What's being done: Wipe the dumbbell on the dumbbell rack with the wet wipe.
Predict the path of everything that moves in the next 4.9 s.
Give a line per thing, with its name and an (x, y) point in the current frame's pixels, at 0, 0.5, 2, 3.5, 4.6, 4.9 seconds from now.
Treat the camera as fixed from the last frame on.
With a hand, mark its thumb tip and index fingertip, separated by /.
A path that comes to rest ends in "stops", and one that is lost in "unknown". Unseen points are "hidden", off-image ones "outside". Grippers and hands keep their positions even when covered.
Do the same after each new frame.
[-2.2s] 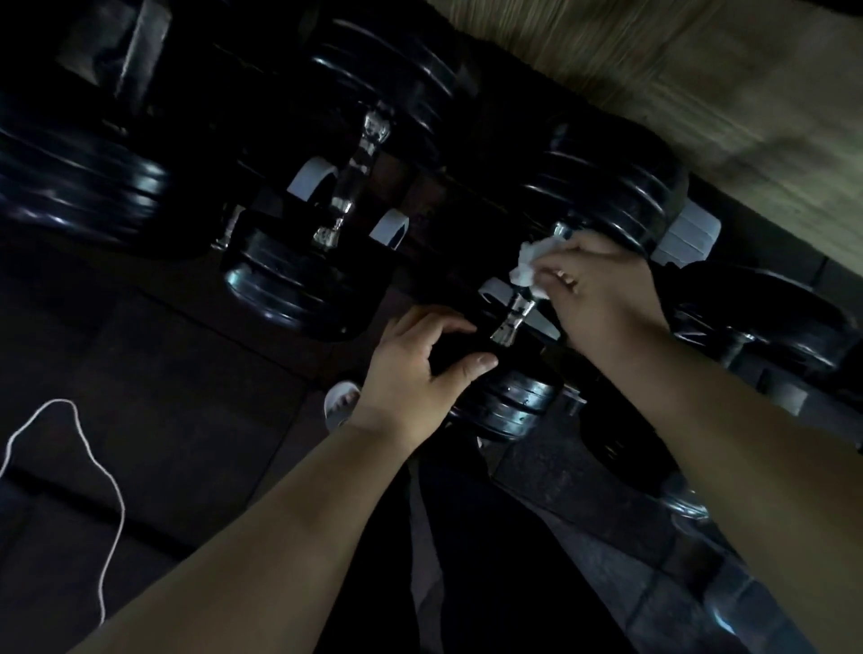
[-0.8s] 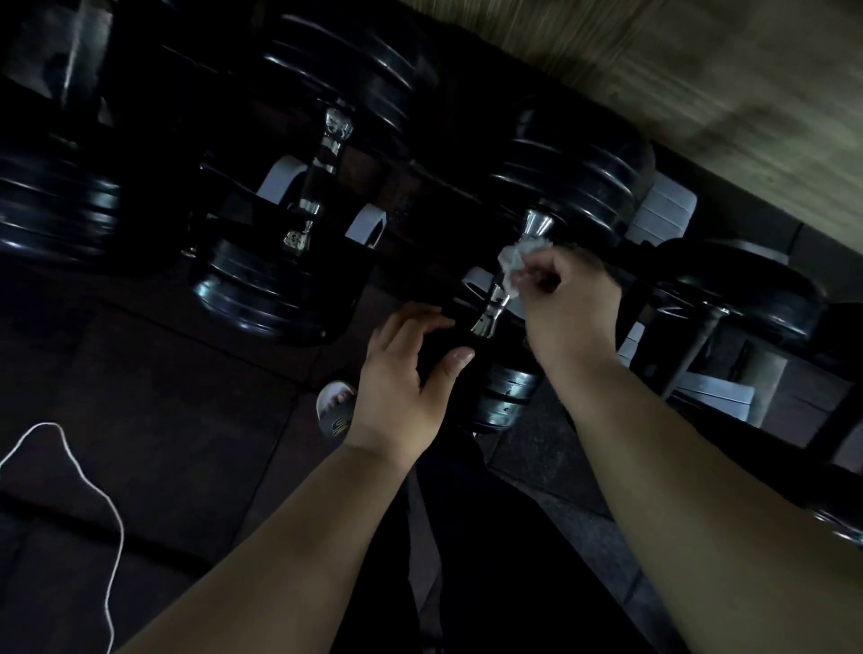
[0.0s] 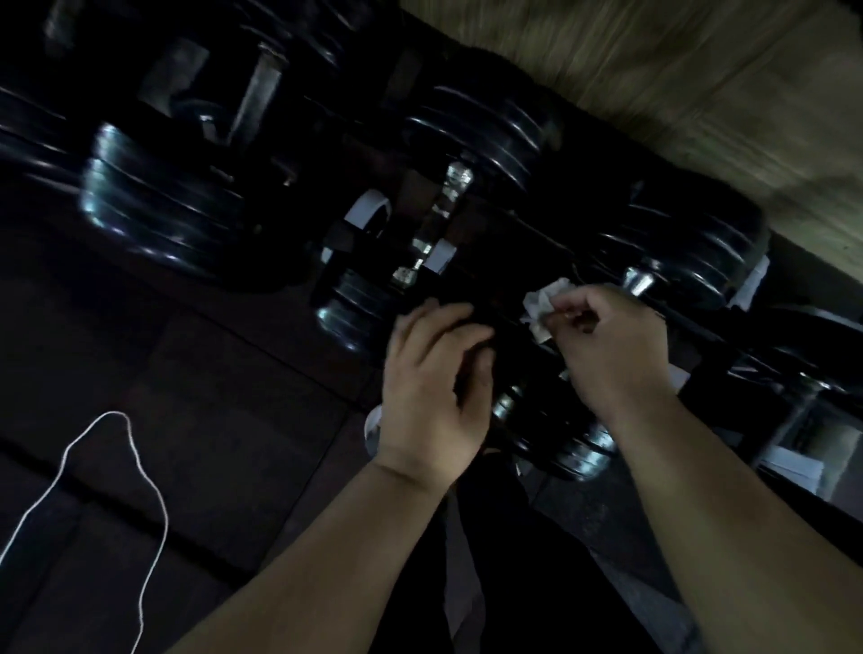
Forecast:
crumpled white wet wipe: (545, 306) (447, 207) (405, 259) (429, 242) (442, 212) (421, 253)
left hand: (481, 350)/(482, 327) (418, 294)/(350, 255) stops
right hand: (547, 311)/(545, 302) (454, 217)/(453, 200) (416, 269)/(410, 272) (434, 240)/(436, 236) (456, 203)/(447, 197) (425, 267)/(416, 257)

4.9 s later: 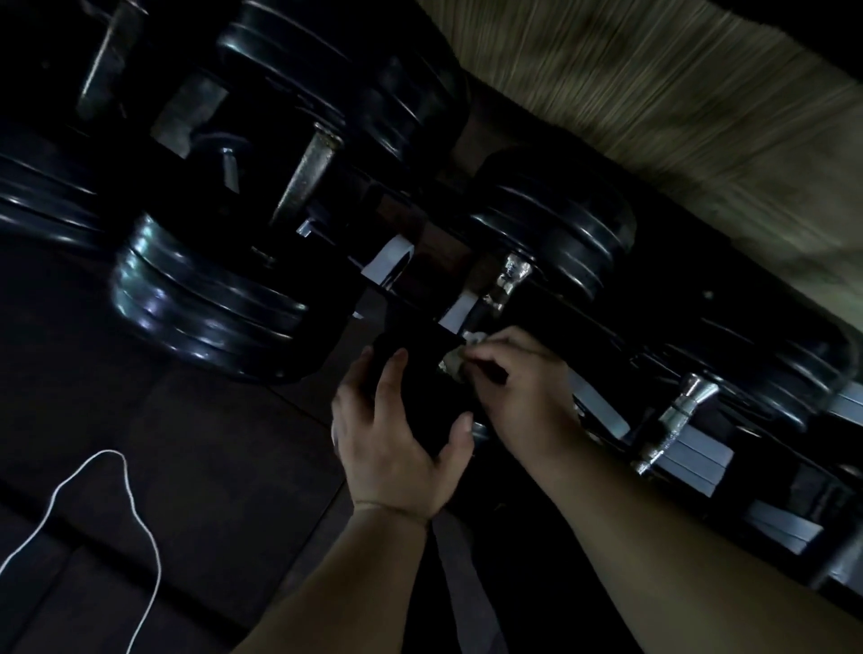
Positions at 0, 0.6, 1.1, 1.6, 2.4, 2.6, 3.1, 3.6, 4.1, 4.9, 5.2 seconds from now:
crumpled white wet wipe: (468, 348) (319, 190) (273, 180) (276, 220) (267, 223) (256, 218) (309, 188) (291, 191) (282, 214) (286, 183) (281, 183)
left hand: (465, 406)/(397, 353) (263, 281)/(187, 215) (217, 233)/(141, 195) (220, 238)/(142, 201) (220, 239)/(137, 197) (222, 240)/(140, 199) stops
right hand: (472, 363)/(463, 352) (325, 181)/(320, 170) (283, 169)/(284, 160) (306, 234)/(273, 219) (291, 236)/(283, 233) (268, 229)/(257, 224) (325, 169)/(326, 153) (298, 178)/(309, 155) (289, 216)/(285, 193) (292, 192)/(290, 167) (292, 178)/(286, 170)

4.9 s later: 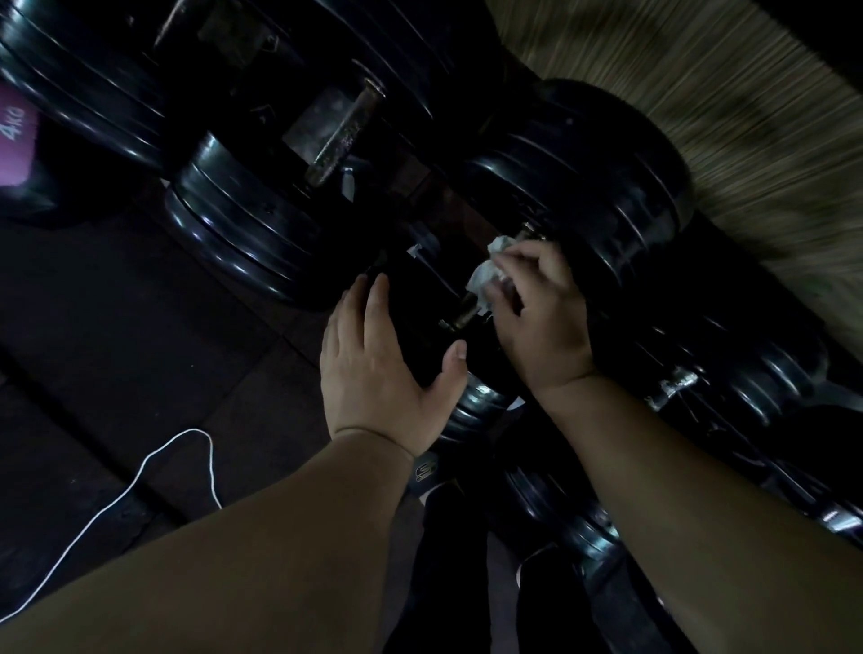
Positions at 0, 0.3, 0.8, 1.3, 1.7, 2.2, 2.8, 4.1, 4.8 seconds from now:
crumpled white wet wipe: (489, 271) (487, 271) (479, 288) (463, 311) (539, 388) outside outside (302, 180) (325, 131)
left hand: (453, 338)/(373, 278) (456, 336)/(375, 279) (454, 339)/(377, 279) (458, 341)/(378, 278) (469, 345)/(364, 271) outside outside (232, 161)/(240, 114) (221, 155)/(246, 114)
right hand: (494, 280)/(495, 256) (500, 271)/(492, 260) (488, 294)/(488, 286) (468, 308)/(471, 296) (544, 366)/(548, 360) outside outside (340, 161)/(339, 155) (323, 141)/(331, 127)

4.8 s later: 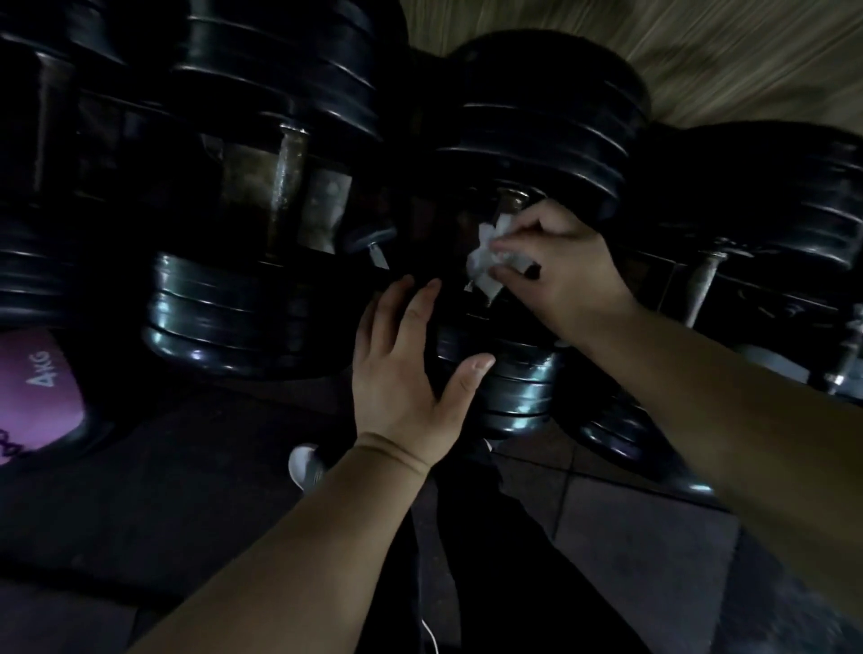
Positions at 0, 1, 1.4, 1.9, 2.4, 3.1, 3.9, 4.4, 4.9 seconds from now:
crumpled white wet wipe: (492, 256) (504, 252) (494, 268) (498, 251) (498, 262) (486, 251) (490, 281) (481, 299) (374, 244)
left hand: (483, 344)/(429, 281) (483, 345)/(435, 287) (482, 342)/(435, 286) (483, 341)/(434, 290) (484, 341)/(434, 292) (480, 344)/(435, 291) (480, 347)/(436, 294) (479, 347)/(433, 290) (346, 337)/(310, 289)
right hand: (497, 266)/(495, 250) (523, 238)/(520, 229) (513, 257)/(512, 248) (523, 241)/(513, 232) (525, 244)/(515, 233) (506, 240)/(492, 239) (500, 268)/(496, 260) (490, 286)/(481, 279) (382, 231)/(372, 218)

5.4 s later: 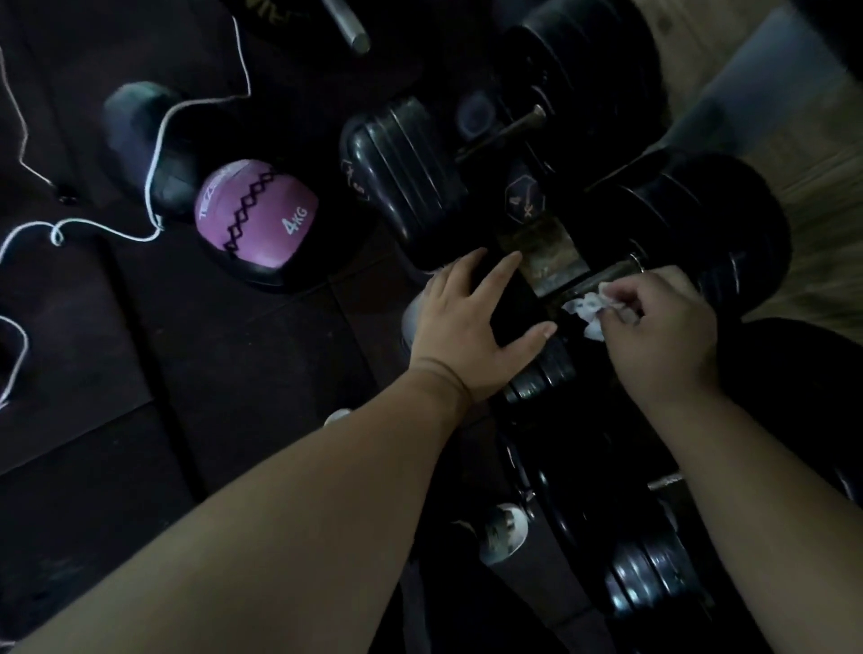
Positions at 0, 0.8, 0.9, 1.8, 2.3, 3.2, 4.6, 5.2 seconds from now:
crumpled white wet wipe: (596, 310) (564, 300) (561, 301) (555, 294) (568, 292) (611, 296) (597, 290) (642, 297)
left hand: (546, 320)/(509, 252) (542, 320)/(506, 256) (541, 320)/(506, 257) (541, 317)/(506, 256) (541, 318)/(508, 256) (543, 314)/(507, 257) (536, 318)/(507, 256) (523, 315)/(492, 252)
right hand: (606, 309)/(606, 292) (576, 308)/(566, 283) (573, 314)/(559, 288) (564, 314)/(557, 301) (574, 307)/(571, 299) (606, 292)/(619, 286) (598, 292)/(607, 284) (645, 294)/(658, 280)

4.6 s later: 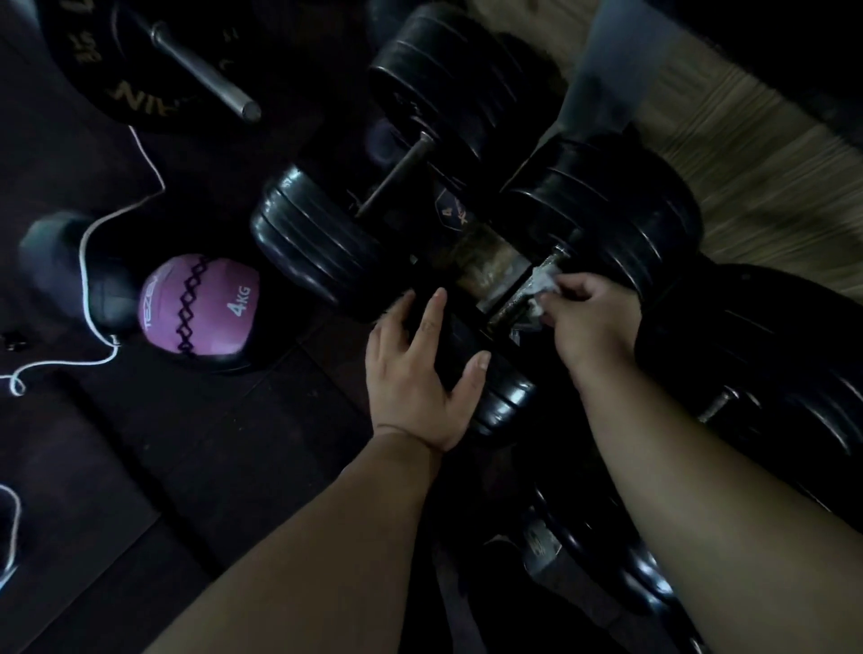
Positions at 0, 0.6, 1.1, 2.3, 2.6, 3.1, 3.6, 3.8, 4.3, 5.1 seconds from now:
crumpled white wet wipe: (537, 291) (563, 306) (496, 321) (331, 208) (363, 230) (391, 168) (376, 183) (387, 166) (391, 164) (384, 167)
left hand: (479, 346)/(435, 292) (453, 362)/(411, 303) (219, 404)/(223, 314) (243, 142)/(269, 112) (309, 172)/(319, 150) (332, 179)/(324, 147) (331, 176)/(326, 153) stops
right hand: (538, 293)/(544, 283) (565, 302)/(571, 286) (511, 368)/(501, 266) (343, 202)/(360, 186) (376, 222)/(406, 207) (405, 159)/(411, 154) (381, 187)/(381, 178) (397, 162)/(406, 161) (396, 158)/(412, 148) (393, 158)/(398, 147)

